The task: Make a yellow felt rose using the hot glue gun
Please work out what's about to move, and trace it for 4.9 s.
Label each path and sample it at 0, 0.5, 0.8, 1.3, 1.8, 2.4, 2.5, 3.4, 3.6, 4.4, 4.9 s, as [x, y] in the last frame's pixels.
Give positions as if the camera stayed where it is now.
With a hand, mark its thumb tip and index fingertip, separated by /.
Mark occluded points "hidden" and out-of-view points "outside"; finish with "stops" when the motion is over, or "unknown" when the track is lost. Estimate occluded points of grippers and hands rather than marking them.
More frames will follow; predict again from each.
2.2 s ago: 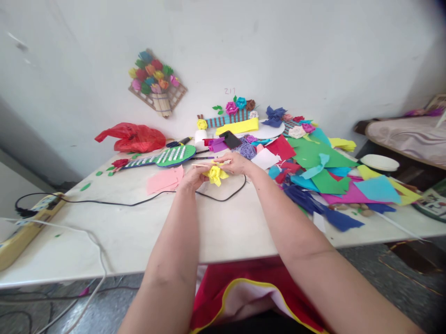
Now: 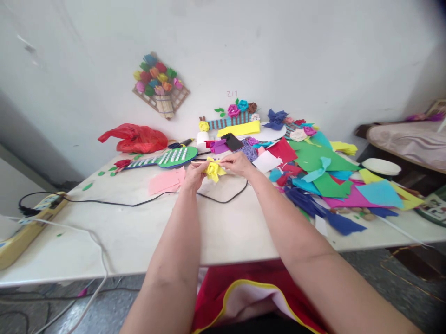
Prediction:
white hot glue gun: hidden [227, 170] [227, 170] [227, 170] [224, 168] [228, 162] [231, 157] stops
left hand: [212, 161]/[210, 164] [210, 159]/[208, 164] [208, 160]/[206, 163] [207, 160]/[207, 163] [206, 159]/[205, 163] [202, 157]/[202, 162] [203, 157]/[203, 162] [206, 158]/[206, 160] stops
right hand: [219, 165]/[217, 164] [226, 165]/[225, 165] [236, 168]/[234, 169] [250, 168]/[249, 168] [230, 169]/[226, 163] [232, 168]/[232, 165] [232, 165]/[234, 162] [229, 162]/[234, 166] stops

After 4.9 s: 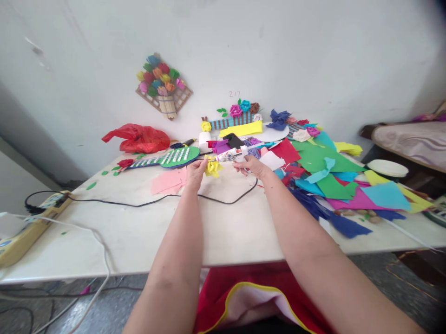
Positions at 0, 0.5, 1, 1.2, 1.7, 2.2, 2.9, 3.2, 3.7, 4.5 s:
white hot glue gun: [234, 154] [234, 153] [234, 153] [234, 153] [239, 150] [226, 168] [226, 169] [219, 176] stops
right hand: [232, 165]/[237, 169] [230, 166]/[238, 166] [231, 165]/[240, 165] [231, 165]/[240, 166] [236, 161]/[238, 161] [236, 173]/[229, 164] [234, 174]/[229, 166] [233, 168]/[231, 162] [228, 163]/[225, 161] [216, 169]/[219, 172]

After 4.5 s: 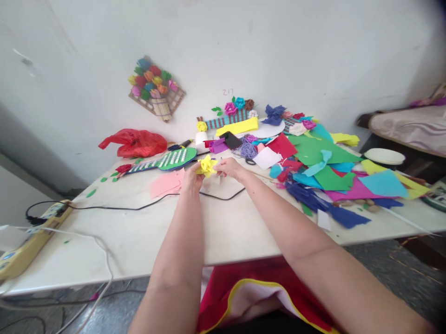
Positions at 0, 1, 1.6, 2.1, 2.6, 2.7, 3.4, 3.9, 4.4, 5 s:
yellow felt rose: [207, 166] [209, 166] [210, 161] [211, 161] [211, 163] [211, 163] [212, 162] [214, 167] [214, 167] [216, 164]
left hand: [201, 163]/[199, 161] [203, 163]/[201, 161] [207, 158]/[205, 158] [206, 158]/[204, 159] [206, 159]/[204, 160] [206, 160]/[204, 160] [206, 159]/[204, 159] [209, 160]/[208, 160] stops
right hand: [213, 169]/[217, 172] [217, 167]/[218, 169] [218, 165]/[217, 165] [218, 163]/[218, 163] [218, 164]/[219, 164] [218, 164]/[219, 164] [221, 162]/[218, 158] [212, 160]/[208, 160] [213, 159]/[210, 160] [219, 152]/[215, 154]

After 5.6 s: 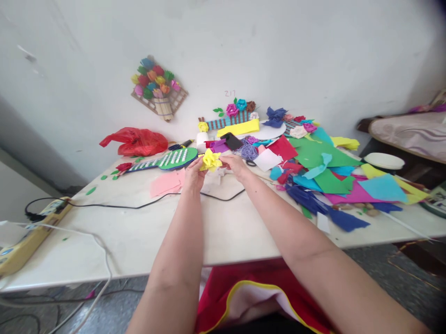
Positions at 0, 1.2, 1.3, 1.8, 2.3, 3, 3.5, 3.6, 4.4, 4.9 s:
yellow felt rose: [211, 161] [214, 176] [214, 176] [213, 172] [215, 172] stops
left hand: [205, 159]/[203, 155] [212, 164]/[211, 165] [212, 166]/[210, 165] [209, 163]/[206, 164] [212, 163]/[210, 162] [215, 162]/[210, 167] [215, 162]/[208, 168] [213, 160]/[211, 162] [215, 165]/[213, 163] [213, 166]/[210, 164]
right hand: [217, 157]/[219, 160] [217, 167]/[215, 166] [217, 167]/[214, 165] [217, 165]/[221, 167] stops

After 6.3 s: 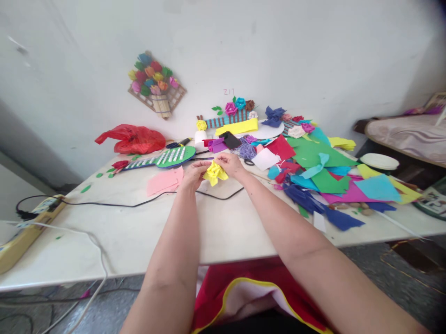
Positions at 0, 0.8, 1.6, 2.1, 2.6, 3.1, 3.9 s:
right hand: [214, 161]/[214, 163] [215, 161]/[214, 163] [217, 163]/[217, 164] [221, 160]/[219, 165] [246, 167]/[244, 166] [244, 169]/[244, 165] [230, 154]/[231, 161]

